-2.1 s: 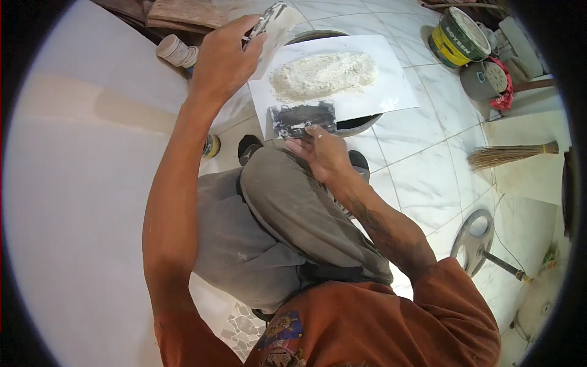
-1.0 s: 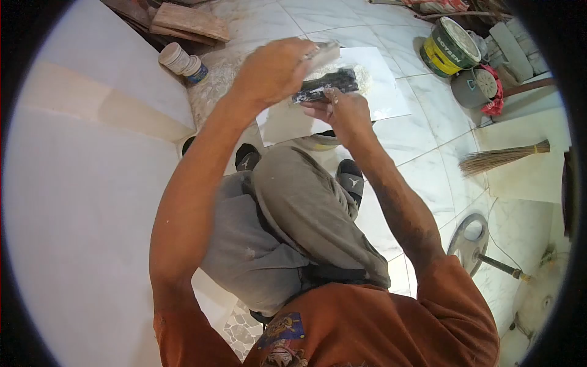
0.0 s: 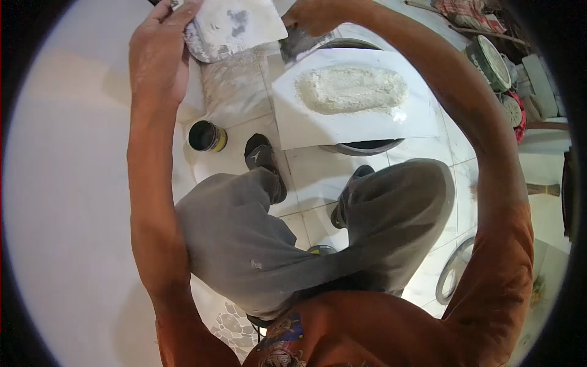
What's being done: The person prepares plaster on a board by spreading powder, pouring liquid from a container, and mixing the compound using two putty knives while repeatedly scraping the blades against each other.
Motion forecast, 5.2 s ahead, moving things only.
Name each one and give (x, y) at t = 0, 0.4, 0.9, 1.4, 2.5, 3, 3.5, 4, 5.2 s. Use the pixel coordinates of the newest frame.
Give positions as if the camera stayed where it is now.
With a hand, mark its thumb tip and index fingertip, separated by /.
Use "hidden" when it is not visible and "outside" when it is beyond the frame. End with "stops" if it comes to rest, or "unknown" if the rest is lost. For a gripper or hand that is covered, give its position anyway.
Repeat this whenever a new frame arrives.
black putty knife: (304, 42) (281, 85) (286, 76) (318, 55) (295, 65) (300, 117) (323, 79) (380, 57) (415, 58)
wide silver putty knife coated in white plaster: (235, 26) (204, 50) (207, 50) (220, 41) (221, 34) (210, 51) (229, 41) (324, 43) (407, 42)
left hand: outside (159, 8)/outside (158, 6)/outside outside outside outside outside (317, 23)/(300, 10) (401, 55)/(395, 38)
right hand: (303, 33)/(288, 32) (274, 75)/(269, 81) (293, 56)/(281, 61) (339, 39)/(334, 39) (299, 53)/(288, 53) (298, 106)/(292, 108) (329, 56)/(316, 60) (400, 55)/(405, 56) (422, 61)/(414, 64)

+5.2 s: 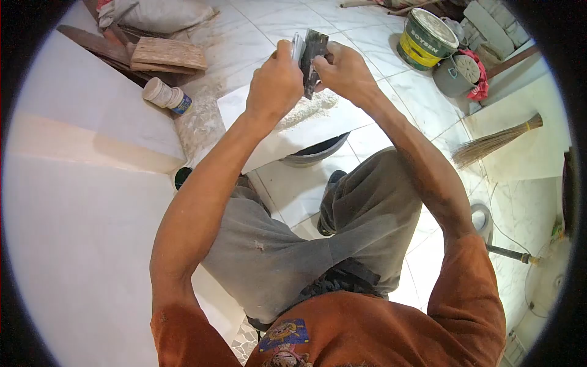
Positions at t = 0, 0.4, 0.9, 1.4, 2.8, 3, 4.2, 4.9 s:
black putty knife: (315, 60) (314, 63) (316, 55) (329, 53) (352, 52) (361, 72) (330, 100) (319, 88)
wide silver putty knife coated in white plaster: (298, 50) (302, 51) (305, 44) (288, 52) (240, 58) (229, 58) (215, 80) (219, 79)
left hand: (297, 63)/(288, 52) (302, 67)/(294, 55) (307, 65)/(298, 54) (283, 65)/(272, 54) (226, 65)/(220, 61) (219, 65)/(212, 62) (207, 74)/(202, 70) (211, 71)/(206, 66)
right hand: (318, 59)/(319, 64) (311, 69)/(312, 83) (313, 64)/(311, 77) (334, 50)/(336, 62) (377, 47)/(359, 38) (389, 79)/(369, 58) (355, 108)/(341, 98) (345, 90)/(330, 86)

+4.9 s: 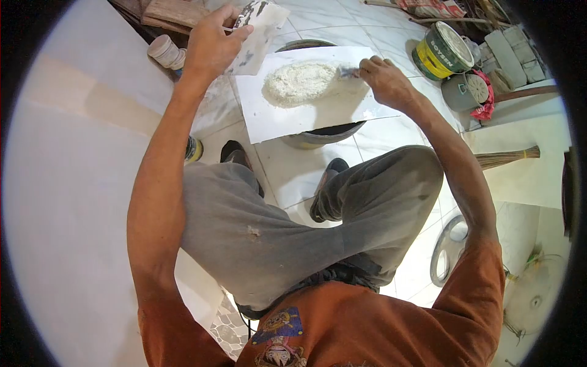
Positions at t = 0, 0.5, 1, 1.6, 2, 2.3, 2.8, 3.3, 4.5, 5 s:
black putty knife: (349, 72) (332, 84) (308, 83) (295, 83) (304, 65) (322, 66) (347, 80) (354, 76) (350, 71) (366, 70)
wide silver putty knife coated in white plaster: (258, 36) (255, 38) (250, 38) (247, 39) (246, 39) (247, 39) (250, 50) (241, 64) (247, 70) (247, 70)
small green and yellow paint can: (193, 150) (193, 150) (193, 150) (193, 150) (193, 150) (193, 150) (193, 150) (193, 150) (183, 147) (178, 148)
left hand: (252, 26)/(247, 20) (241, 30)/(233, 22) (241, 28)/(227, 25) (238, 30)/(224, 25) (238, 31)/(225, 25) (243, 32)/(237, 24) (248, 40)/(239, 32) (239, 50)/(236, 44) (173, 152)/(173, 156) (164, 156)/(164, 153)
right hand: (374, 80)/(360, 73) (355, 84)/(341, 78) (337, 83)/(316, 78) (317, 78)/(305, 77) (330, 63)/(314, 62) (348, 67)/(331, 65) (374, 83)/(359, 78) (381, 84)/(364, 74) (379, 79)/(361, 67) (393, 82)/(379, 70)

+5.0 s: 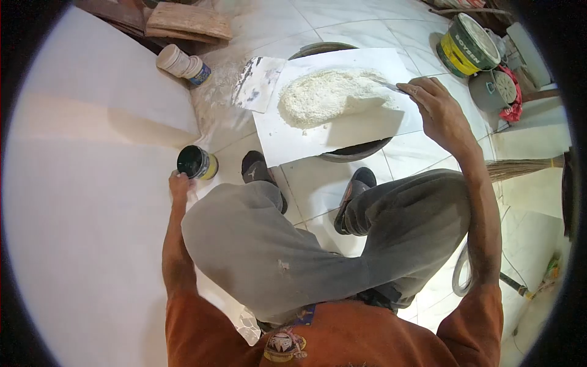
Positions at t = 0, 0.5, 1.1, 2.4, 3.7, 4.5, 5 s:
black putty knife: (390, 86) (407, 95) (407, 92) (424, 95) stops
small green and yellow paint can: (197, 163) (172, 126) (284, 62) (407, 91) (400, 97) (376, 94) (383, 86)
left hand: (184, 173)/(183, 170) (131, 130)/(143, 113) (224, 34)/(236, 14) (347, 29)/(354, 18) (346, 34)/(350, 22) (323, 34)/(335, 22) (323, 26)/(332, 11)
right hand: (421, 101)/(405, 86) (429, 119)/(417, 100) (428, 112)/(416, 97) (441, 112)/(431, 100) (443, 112)/(433, 102) (440, 115)/(429, 99) (438, 114)/(426, 99)

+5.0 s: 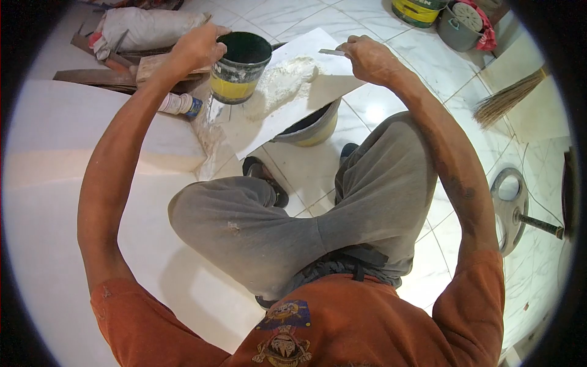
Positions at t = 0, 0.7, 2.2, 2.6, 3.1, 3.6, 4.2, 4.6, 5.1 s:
black putty knife: (333, 52) (329, 54) (332, 48) (341, 45) (343, 45) (345, 46) (325, 53) (298, 57) (289, 61)
small green and yellow paint can: (238, 67) (206, 50) (238, 59) (258, 52) (263, 51) (266, 49) (209, 39) (163, 116) (188, 164)
left hand: (218, 47)/(224, 32) (170, 44)/(178, 27) (217, 41)/(231, 26) (239, 29)/(249, 17) (248, 27)/(255, 16) (251, 25)/(258, 15) (172, 40)/(178, 25) (140, 130)/(139, 116) (179, 175)/(173, 167)
right hand: (355, 59)/(340, 52) (354, 59)/(340, 54) (357, 53)/(340, 46) (366, 51)/(352, 44) (368, 52)/(354, 45) (369, 52)/(356, 45) (352, 58)/(336, 52) (328, 55)/(313, 50) (315, 60)/(297, 55)

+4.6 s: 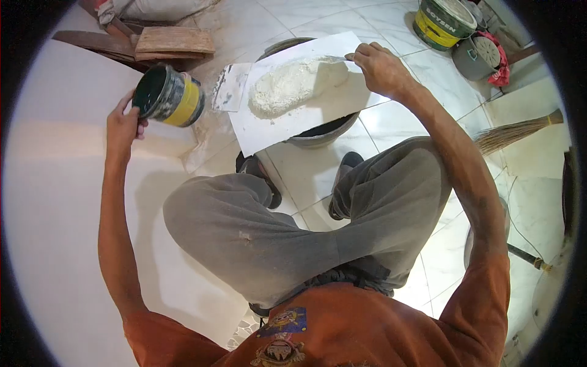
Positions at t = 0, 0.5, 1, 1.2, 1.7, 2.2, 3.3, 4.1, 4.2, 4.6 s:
black putty knife: (334, 60) (323, 61) (288, 84) (295, 90) (297, 69) (299, 64) (343, 49) (328, 62) (320, 65) (337, 48)
wide silver putty knife coated in white plaster: (231, 87) (231, 87) (231, 87) (231, 87) (231, 87) (231, 87) (231, 87) (231, 86) (231, 86) (217, 82)
small green and yellow paint can: (170, 95) (181, 152) (188, 171) (188, 174) (192, 183) (191, 186) (191, 177) stops
left hand: (137, 108)/(137, 91) (169, 163)/(164, 152) (181, 181)/(173, 177) (182, 183)/(177, 180) (188, 192)/(181, 188) (189, 196)/(180, 196) (171, 154)/(171, 153) (230, 98)/(219, 99) (227, 96)/(218, 98) (210, 85)/(209, 86)
right hand: (367, 66)/(352, 56) (351, 67)/(334, 57) (315, 82)/(298, 76) (314, 88)/(306, 84) (324, 67)/(310, 63) (325, 57)/(304, 56) (349, 41)/(349, 41) (347, 70)/(339, 62) (344, 75)/(336, 69) (360, 51)/(346, 43)

